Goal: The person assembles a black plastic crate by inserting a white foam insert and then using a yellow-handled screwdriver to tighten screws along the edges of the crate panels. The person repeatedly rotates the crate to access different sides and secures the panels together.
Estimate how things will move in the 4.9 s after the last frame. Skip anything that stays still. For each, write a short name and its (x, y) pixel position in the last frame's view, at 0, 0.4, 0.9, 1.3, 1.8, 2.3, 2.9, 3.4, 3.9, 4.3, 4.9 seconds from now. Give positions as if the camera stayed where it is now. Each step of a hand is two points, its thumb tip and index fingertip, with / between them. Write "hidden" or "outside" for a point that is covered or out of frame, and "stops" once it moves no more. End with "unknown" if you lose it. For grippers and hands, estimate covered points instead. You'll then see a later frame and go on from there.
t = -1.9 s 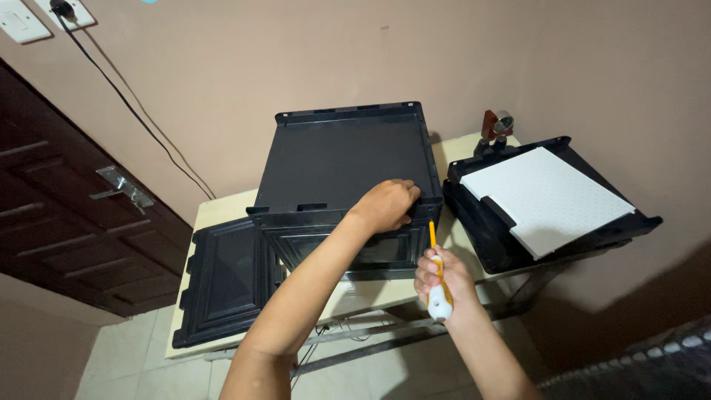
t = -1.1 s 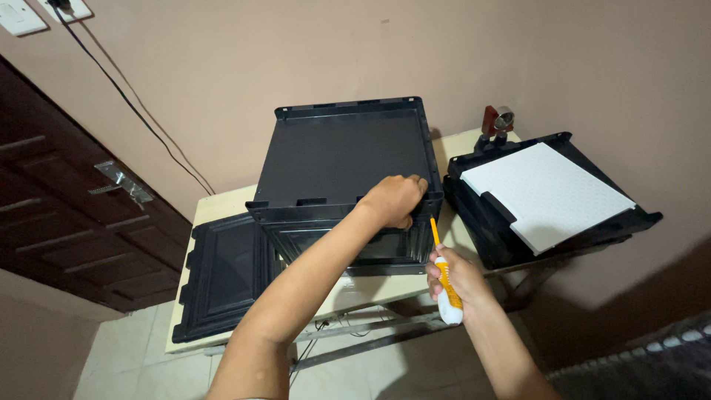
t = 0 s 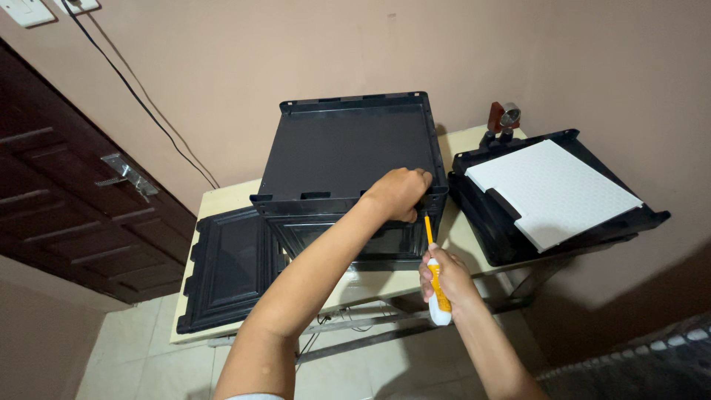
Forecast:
yellow and white screwdriver: (434, 268) (434, 268) (445, 265) (434, 268) (423, 267) (418, 264) (420, 260) (429, 277) (440, 270) (441, 252) (427, 260)
black plastic crate body: (351, 220) (351, 220) (351, 220) (351, 217) (342, 215) stops
black plastic tray-shaped panel: (352, 151) (353, 150) (351, 150) (350, 151) (345, 152) stops
left hand: (410, 215)/(420, 186) (410, 215)/(421, 185) (392, 211)/(393, 183) (306, 214)/(282, 186) (281, 216)/(251, 188) stops
right hand: (432, 245)/(427, 261) (432, 245)/(426, 261) (445, 244)/(435, 257) (435, 248)/(430, 260) (425, 248)/(421, 261) (419, 248)/(412, 261) (418, 242)/(412, 259) (423, 283)/(425, 272) (435, 279)/(447, 260) (444, 270)/(455, 250) (423, 276)/(433, 253)

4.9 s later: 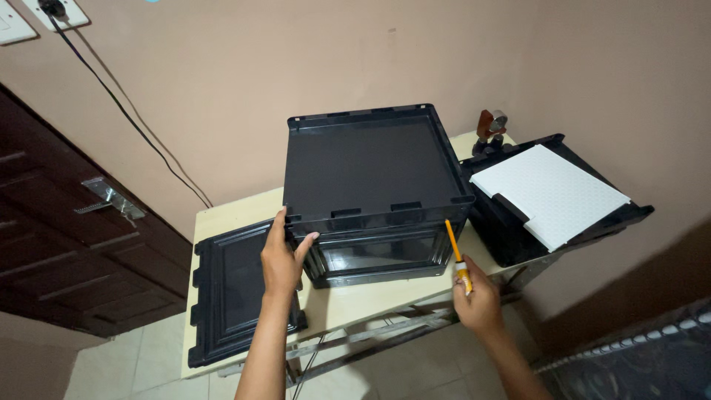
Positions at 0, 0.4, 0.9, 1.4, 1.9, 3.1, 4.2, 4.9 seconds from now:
yellow and white screwdriver: (460, 264) (475, 266) (480, 268) (466, 270) (473, 263) (474, 252) (428, 276) (398, 271)
left hand: (316, 236)/(282, 209) (315, 236)/(282, 210) (315, 234)/(281, 208) (315, 235)/(284, 209) (317, 233)/(285, 207) (316, 236)/(283, 209) (314, 236)/(275, 212) (309, 234)/(263, 213)
right hand: (459, 281)/(465, 257) (480, 283)/(479, 267) (482, 279)/(484, 267) (463, 280)/(470, 267) (475, 272)/(474, 262) (484, 274)/(489, 255) (438, 294)/(440, 277) (408, 288)/(407, 278)

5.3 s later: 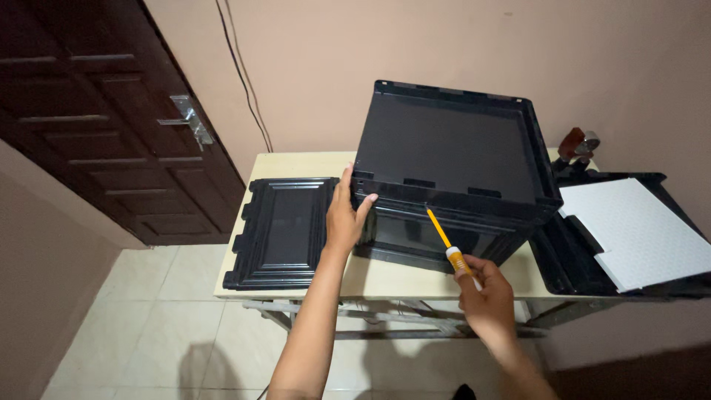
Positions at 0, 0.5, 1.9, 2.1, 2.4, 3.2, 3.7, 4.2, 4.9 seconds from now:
yellow and white screwdriver: (453, 252) (452, 248) (419, 245) (411, 240) (405, 234) (418, 241) (586, 271) (563, 245) (569, 224)
black plastic crate body: (447, 208) (450, 209) (452, 212) (452, 212) (453, 215) (446, 208) (465, 208) (458, 202) (479, 198)
black plastic tray-shaped panel: (453, 144) (455, 145) (457, 147) (457, 147) (458, 149) (454, 141) (477, 141) (464, 141) (487, 137)
left hand: (374, 195)/(346, 162) (364, 194)/(351, 164) (364, 195)/(351, 165) (364, 194)/(350, 165) (364, 195)/(349, 165) (359, 190)/(344, 159) (482, 221)/(466, 174) (555, 226)/(546, 203) (560, 220)/(546, 206)
right hand: (459, 269)/(461, 261) (460, 264)/(457, 257) (427, 266)/(429, 248) (419, 257)/(421, 240) (412, 248)/(415, 231) (430, 260)/(428, 241) (603, 295)/(592, 280) (580, 260)/(567, 249) (590, 237)/(573, 224)

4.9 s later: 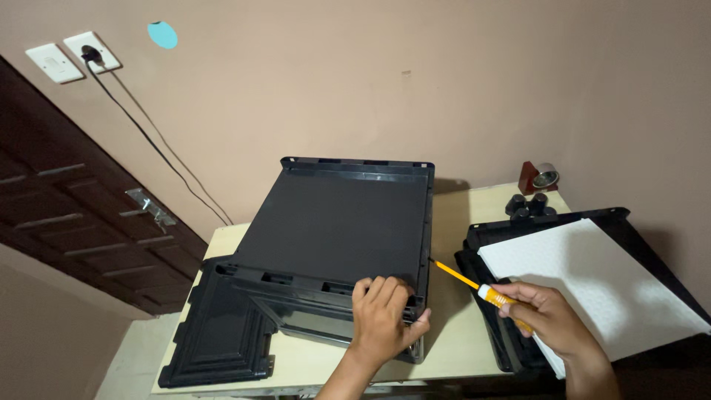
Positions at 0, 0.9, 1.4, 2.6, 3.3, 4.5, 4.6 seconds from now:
yellow and white screwdriver: (484, 292) (457, 257) (509, 242) (474, 183) (493, 208) (363, 243) (347, 253)
black plastic crate body: (339, 294) (339, 294) (339, 291) (381, 291) (342, 267) stops
black plastic tray-shaped panel: (340, 229) (339, 237) (336, 233) (356, 226) (357, 214) (145, 308) (170, 311)
left hand: (427, 311)/(408, 297) (415, 320)/(394, 306) (415, 325)/(394, 307) (341, 286)/(294, 277) (313, 274)/(288, 242) (128, 391)/(105, 375) (133, 390)/(120, 368)
right hand: (504, 308)/(490, 291) (481, 261)/(455, 249) (526, 258)/(518, 241) (461, 196)/(463, 199) (475, 224)/(478, 221) (348, 260)/(350, 253) (332, 272)/(333, 266)

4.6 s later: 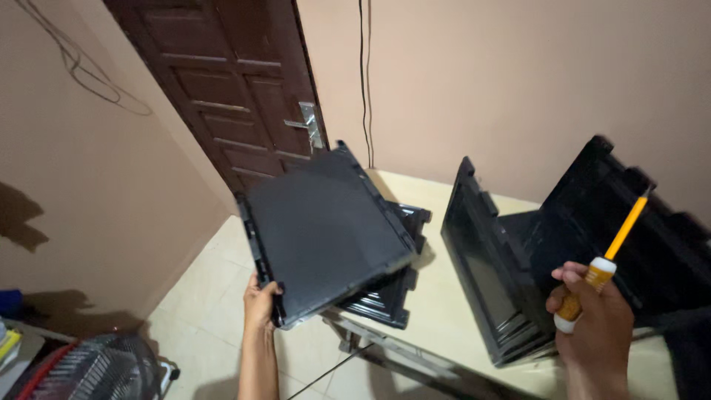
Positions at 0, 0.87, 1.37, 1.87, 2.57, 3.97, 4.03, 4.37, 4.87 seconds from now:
yellow and white screwdriver: (603, 264) (514, 367) (518, 371) (562, 387) (708, 373) (614, 318) (606, 319) (579, 362) outside
black plastic crate body: (550, 267) (550, 267) (550, 267) (550, 267) (558, 277) (564, 282) (564, 282) (570, 281) (572, 283)
black plastic tray-shaped panel: (324, 231) (373, 260) (371, 261) (370, 261) (364, 253) stops
left hand: (280, 287)/(271, 262) (312, 268)/(321, 244) (312, 265)/(317, 246) (335, 255)/(310, 224) (525, 310)/(469, 257) (507, 282)/(479, 231) (504, 279)/(481, 229) (508, 276)/(489, 233) (531, 327)/(533, 302)
right hand: (569, 276)/(568, 270) (487, 375)/(488, 373) (491, 381)/(492, 373) (532, 394)/(532, 389) (666, 375)/(669, 368) (592, 330)/(602, 326) (588, 331)/(597, 323) (569, 382)/(576, 358) outside

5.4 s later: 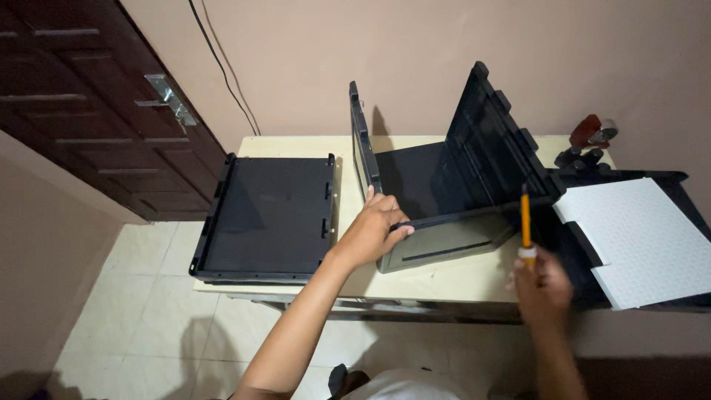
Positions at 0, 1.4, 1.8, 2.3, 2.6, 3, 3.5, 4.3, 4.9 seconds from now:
yellow and white screwdriver: (527, 249) (557, 171) (553, 181) (529, 198) (526, 195) (540, 191) (507, 287) (493, 286) (492, 281)
left hand: (411, 233)/(405, 226) (391, 222)/(385, 217) (393, 222)/(387, 211) (399, 224)/(391, 214) (400, 222)/(391, 210) (402, 221)/(393, 208) (426, 222)/(419, 206) (439, 216)/(428, 207) (437, 215)/(425, 206)
right hand: (518, 262)/(526, 253) (546, 190)/(556, 184) (543, 197)/(558, 184) (528, 213)/(535, 198) (524, 211)/(532, 199) (531, 206)/(542, 189) (509, 295)/(503, 298) (494, 292)/(488, 295) (489, 289)/(488, 285)

